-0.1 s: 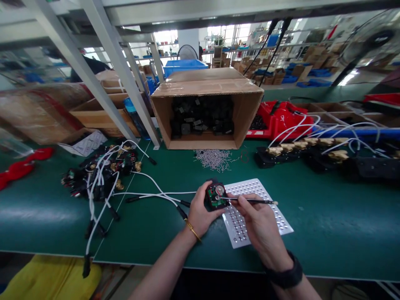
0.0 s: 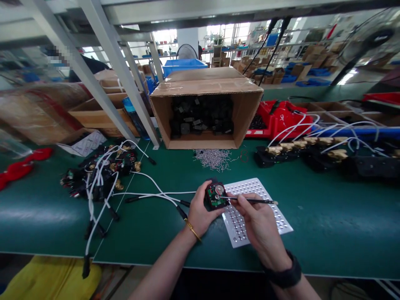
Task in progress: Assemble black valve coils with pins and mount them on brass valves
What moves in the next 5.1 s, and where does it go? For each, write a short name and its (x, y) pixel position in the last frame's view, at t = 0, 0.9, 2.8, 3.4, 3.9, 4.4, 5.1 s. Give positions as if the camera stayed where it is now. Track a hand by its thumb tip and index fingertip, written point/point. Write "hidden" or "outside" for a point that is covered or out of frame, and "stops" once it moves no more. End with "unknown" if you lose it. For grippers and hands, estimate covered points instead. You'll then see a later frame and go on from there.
black metal tweezers: (249, 200) (249, 201) (273, 155) hidden hidden (226, 187) (239, 201)
black valve actuator with brass valve and white cable: (216, 196) (216, 196) (226, 195) (224, 197) (239, 208) (237, 207) (220, 193)
black plastic cover: hidden hidden (255, 151) (313, 207) (276, 207) (244, 205) (222, 196)
left hand: (225, 211)/(211, 182) (224, 209)/(212, 182) (225, 204)/(221, 185) (228, 205)/(213, 180) (246, 221)/(237, 192) (242, 222)/(236, 189) (216, 183)/(214, 181)
right hand: (240, 196)/(241, 197) (236, 196)/(237, 197) (260, 155)/(261, 151) (307, 206)/(315, 194) (284, 199)/(265, 196) (244, 204)/(237, 190) (222, 203)/(222, 196)

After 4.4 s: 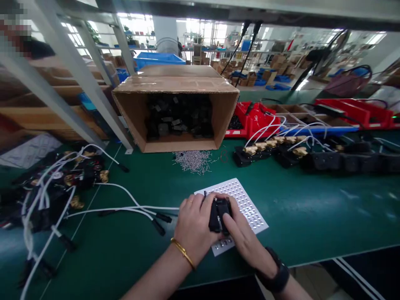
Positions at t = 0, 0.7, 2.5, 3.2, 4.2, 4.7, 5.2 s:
black metal tweezers: (205, 195) (218, 209) hidden (244, 220) (236, 225) (236, 222) (235, 217)
black valve actuator with brass valve and white cable: (217, 215) (198, 203) hidden (200, 205) stops
black plastic cover: (223, 213) (201, 205) (217, 216) (237, 199) stops
left hand: (222, 230)/(215, 196) (194, 193)/(193, 189) unknown
right hand: (224, 213)/(216, 197) (201, 214)/(201, 204) (213, 223)/(215, 200) (236, 213)/(228, 211) (214, 217)/(212, 217) (214, 217)/(212, 217) (219, 214)/(217, 211)

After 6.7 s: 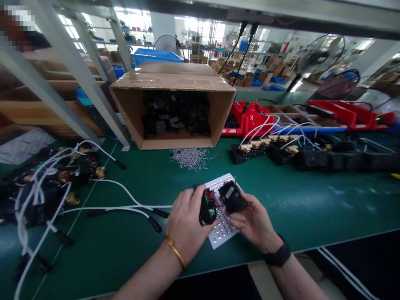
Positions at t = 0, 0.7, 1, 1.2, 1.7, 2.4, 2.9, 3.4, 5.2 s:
black metal tweezers: hidden hidden hidden (225, 204) (220, 202) (222, 202) (208, 192) hidden (202, 171)
black valve actuator with brass valve and white cable: (208, 206) (203, 203) (201, 202) (201, 201) (199, 201) (201, 201) (192, 188) (192, 191) (192, 191)
black plastic cover: (233, 197) (210, 203) (205, 202) (203, 200) (200, 200) (202, 199) (193, 195) stops
right hand: (239, 193)/(228, 190) (206, 213)/(208, 194) (211, 206)/(210, 192) (211, 207)/(206, 206) (204, 206)/(203, 203) (204, 208)/(203, 201) (217, 203)/(201, 197) (216, 190)/(213, 185) (198, 182)/(198, 178)

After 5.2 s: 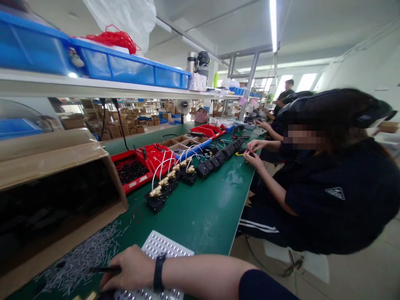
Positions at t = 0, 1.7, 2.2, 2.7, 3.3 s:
black metal tweezers: (106, 269) (99, 246) (112, 240) (131, 285) (121, 291)
right hand: (101, 296)/(100, 288) (104, 260)/(108, 248) (116, 260)/(108, 257) outside outside

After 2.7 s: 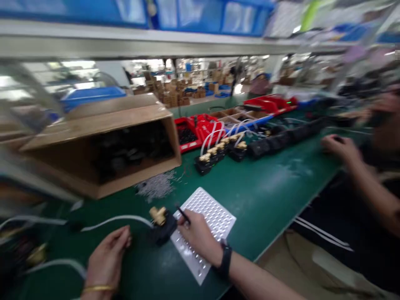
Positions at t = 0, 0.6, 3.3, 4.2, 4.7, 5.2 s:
black metal tweezers: (184, 216) (178, 216) hidden hidden hidden (172, 232)
black valve actuator with brass valve and white cable: (162, 227) (162, 227) hidden (227, 167) stops
black plastic cover: (163, 234) (163, 234) hidden hidden hidden (229, 171)
black valve actuator with brass valve and white cable: hidden outside outside outside outside (89, 296)
right hand: (182, 231)/(175, 229) (174, 223)/(172, 225) unknown

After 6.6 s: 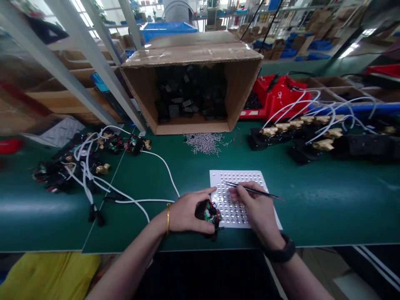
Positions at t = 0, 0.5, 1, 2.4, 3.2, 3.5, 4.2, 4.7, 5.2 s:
black metal tweezers: (252, 190) (247, 186) (246, 185) (241, 184) (223, 183) (224, 184) (224, 181) (231, 182) hidden
black valve actuator with brass valve and white cable: (208, 214) (213, 204) (212, 205) (196, 185) (195, 184) (195, 184) (194, 184) (196, 179) (194, 177)
left hand: (216, 234)/(216, 211) (219, 217)/(221, 183) (219, 215)/(220, 183) (205, 200)/(191, 173) (204, 201)/(191, 173) (204, 200)/(191, 173) (206, 199)/(191, 172) (199, 190)/(199, 180) (197, 186)/(188, 164)
right hand: (237, 187)/(239, 186) (230, 180)/(231, 183) (230, 181)/(230, 185) (234, 181)/(233, 182) (214, 182)/(215, 182) (212, 182)/(213, 182) (211, 180)/(213, 181) (219, 182)/(218, 180) unknown

